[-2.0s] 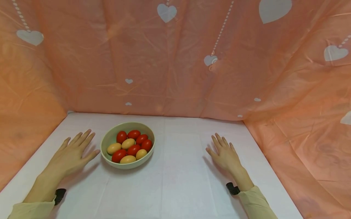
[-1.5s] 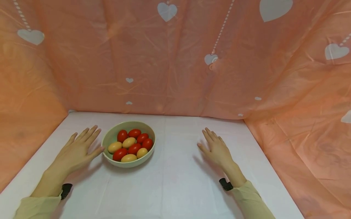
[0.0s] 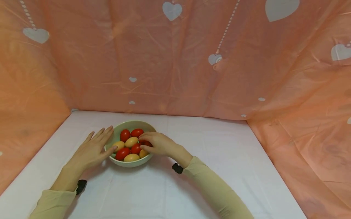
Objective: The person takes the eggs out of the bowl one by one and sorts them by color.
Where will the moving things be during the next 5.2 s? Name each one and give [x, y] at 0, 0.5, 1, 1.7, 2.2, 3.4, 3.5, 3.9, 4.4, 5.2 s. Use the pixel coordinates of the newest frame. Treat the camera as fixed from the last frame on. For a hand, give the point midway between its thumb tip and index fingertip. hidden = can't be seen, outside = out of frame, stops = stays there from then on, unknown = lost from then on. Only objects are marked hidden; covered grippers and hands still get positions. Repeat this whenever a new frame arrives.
red egg: [136, 149] [136, 149] [136, 149] [135, 148] [134, 142] [157, 130] [160, 129] [169, 128] [172, 135] [173, 139]
right hand: [138, 144] [133, 147] [131, 150] [131, 149] [129, 141] [153, 127] [156, 126] [165, 124] [167, 130] [167, 138]

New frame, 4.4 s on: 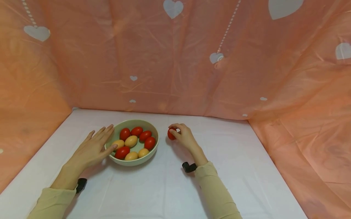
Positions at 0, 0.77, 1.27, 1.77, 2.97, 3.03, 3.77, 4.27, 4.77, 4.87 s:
right hand: [167, 129] [168, 137] [168, 136] [168, 136] [154, 130] [152, 131] [145, 142] [144, 144] [139, 146] [138, 146]

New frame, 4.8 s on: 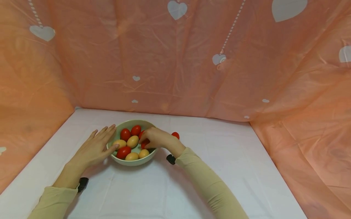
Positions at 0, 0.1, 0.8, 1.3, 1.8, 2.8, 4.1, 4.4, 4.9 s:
red egg: [146, 144] [145, 143] [143, 143] [149, 137] [164, 130] [186, 132] [184, 139] stops
right hand: [140, 146] [139, 146] [137, 144] [144, 138] [160, 133] [182, 135] [179, 138] stops

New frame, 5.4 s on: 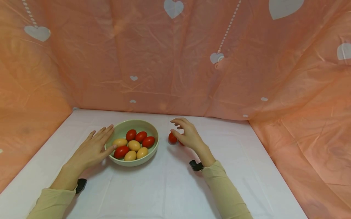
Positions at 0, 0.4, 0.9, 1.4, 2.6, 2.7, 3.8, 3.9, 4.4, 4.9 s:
red egg: [131, 135] [131, 135] [131, 135] [131, 135] [132, 136] [132, 136] [136, 132] [137, 132] [148, 130] [163, 129]
right hand: [169, 127] [154, 127] [137, 130] [129, 132] [126, 135] [126, 135] [131, 132] [133, 131] [145, 131] [160, 131]

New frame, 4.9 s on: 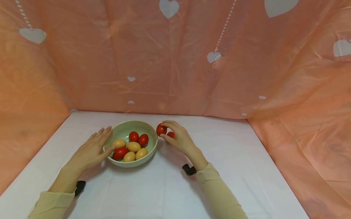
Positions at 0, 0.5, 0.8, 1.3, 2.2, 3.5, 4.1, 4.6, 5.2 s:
red egg: [161, 130] [176, 129] [181, 130] [190, 132] [192, 139] stops
right hand: [159, 131] [173, 131] [178, 131] [187, 132] [189, 139] [181, 127] [165, 128] [147, 130] [132, 135]

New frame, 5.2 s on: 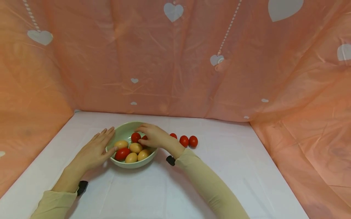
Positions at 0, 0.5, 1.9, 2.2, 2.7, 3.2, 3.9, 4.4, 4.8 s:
red egg: [136, 137] [135, 138] [136, 134] [139, 132] [147, 132] [164, 130] [189, 127] [201, 128] [204, 135]
right hand: [135, 136] [132, 139] [131, 136] [134, 134] [143, 134] [161, 132] [185, 128] [197, 129] [200, 135]

